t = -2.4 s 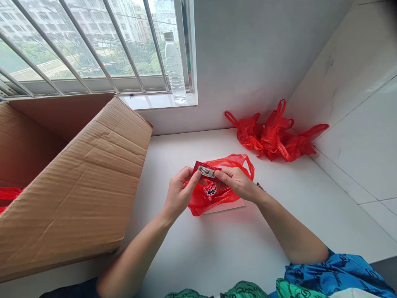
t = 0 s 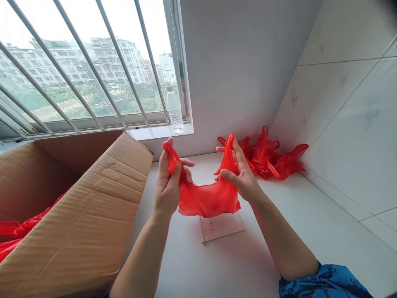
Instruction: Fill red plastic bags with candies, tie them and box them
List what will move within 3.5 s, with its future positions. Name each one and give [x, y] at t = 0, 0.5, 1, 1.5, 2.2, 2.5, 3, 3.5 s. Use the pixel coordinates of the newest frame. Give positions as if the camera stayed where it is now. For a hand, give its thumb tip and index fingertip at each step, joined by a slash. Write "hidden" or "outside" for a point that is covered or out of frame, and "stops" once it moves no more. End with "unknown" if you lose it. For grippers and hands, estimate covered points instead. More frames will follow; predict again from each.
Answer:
red plastic bag: [208, 197] [208, 211] [206, 204] [204, 205] [209, 201] [214, 208] stops
left hand: [181, 162]/[177, 144] [205, 178]/[217, 173] [200, 173]/[202, 165] [202, 172]/[205, 167] [192, 192]/[191, 186] [210, 199]/[213, 191] [210, 205]/[209, 190] [211, 205]/[210, 191]
right hand: [223, 170]/[232, 137] [203, 180]/[196, 182] [210, 181]/[206, 174] [216, 183]/[231, 191] [236, 205]/[235, 183] [212, 202]/[210, 179] [210, 209]/[210, 187] [210, 209]/[209, 190]

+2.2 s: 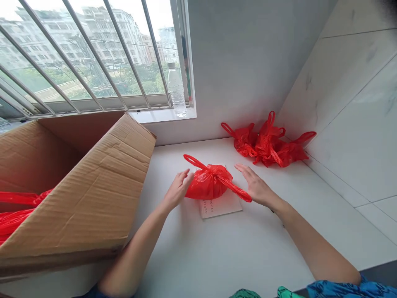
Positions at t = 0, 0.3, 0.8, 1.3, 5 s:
red plastic bag: [208, 183] [213, 189] [213, 190] [214, 191] [100, 136]
red plastic bag: [243, 140] [243, 140] [243, 140] [243, 140] [234, 143]
left hand: [192, 174]/[191, 169] [209, 182]/[212, 174] [209, 187]/[208, 174] [210, 187]/[209, 174] [152, 243]/[170, 235]
right hand: [234, 187]/[234, 167] [211, 184]/[210, 163] [209, 191]/[210, 170] [209, 190]/[209, 174] [232, 142]/[234, 144]

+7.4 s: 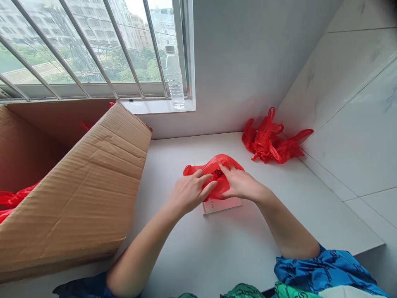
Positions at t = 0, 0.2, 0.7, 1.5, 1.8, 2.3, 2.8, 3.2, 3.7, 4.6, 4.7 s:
red plastic bag: [215, 175] [214, 176] [211, 181] [213, 178] [213, 181] stops
red and gold candy packet: hidden [208, 178] [208, 178] [207, 175] [207, 174] [210, 170] stops
left hand: [211, 182]/[213, 185] [204, 180]/[195, 194] [201, 196]/[202, 174] [204, 173]/[207, 175] [199, 166]/[202, 163] [206, 168]/[205, 160] [208, 168]/[208, 166] [211, 172]/[210, 174] [207, 167]/[209, 178] [204, 166]/[202, 179] [204, 167]/[199, 181]
right hand: [222, 197]/[218, 166] [224, 194]/[221, 168] [222, 187]/[216, 165] [223, 179]/[215, 180] [212, 174]/[214, 177] [215, 163]/[218, 172] unknown

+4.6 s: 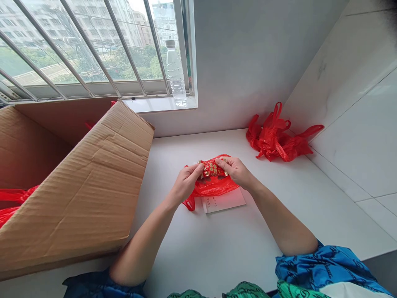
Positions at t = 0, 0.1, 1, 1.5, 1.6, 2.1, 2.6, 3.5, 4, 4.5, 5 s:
red plastic bag: [215, 184] [215, 184] [215, 176] [215, 175] [215, 175] [215, 182] [215, 182] [215, 173] [212, 176] stops
red and gold candy packet: [212, 170] [211, 170] [206, 181] stops
dark wrapped candy: hidden hidden hidden [208, 171] [208, 171] [212, 168] [209, 175] [217, 178] [220, 179] stops
left hand: [205, 165]/[203, 179] [205, 166]/[201, 180] [201, 179]/[199, 167] [198, 181]/[197, 160] [199, 179]/[199, 160] [212, 175]/[202, 185] [206, 168]/[205, 174] [201, 179]/[203, 168] [203, 174]/[202, 170] [197, 178]/[195, 178] [195, 173]/[196, 174]

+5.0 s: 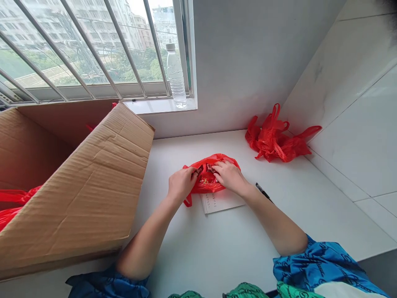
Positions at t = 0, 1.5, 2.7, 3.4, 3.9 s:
red plastic bag: [210, 175] [208, 181] [209, 176] [216, 174] [227, 169]
left hand: [195, 173]/[196, 175] [203, 166]/[204, 168] [187, 197]/[189, 192] [175, 108]/[168, 109] [229, 159]/[220, 138]
right hand: [215, 172]/[211, 170] [211, 167]/[207, 169] [228, 168]/[228, 166] [263, 130]/[260, 113] [232, 136]/[220, 136]

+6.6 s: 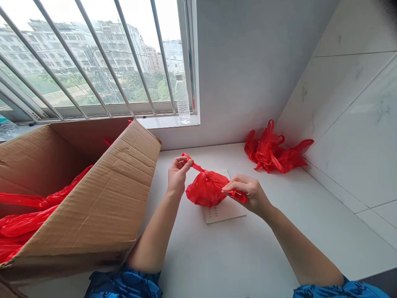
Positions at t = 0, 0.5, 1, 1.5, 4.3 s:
red plastic bag: [207, 189] [214, 194] [215, 201] [215, 202] hidden
left hand: [196, 162]/[190, 162] [211, 184]/[210, 179] [210, 193]/[210, 180] [211, 194]/[211, 181] unknown
right hand: [227, 192]/[224, 194] [219, 195]/[218, 171] [214, 195]/[211, 180] [213, 197]/[211, 181] [248, 186]/[247, 192]

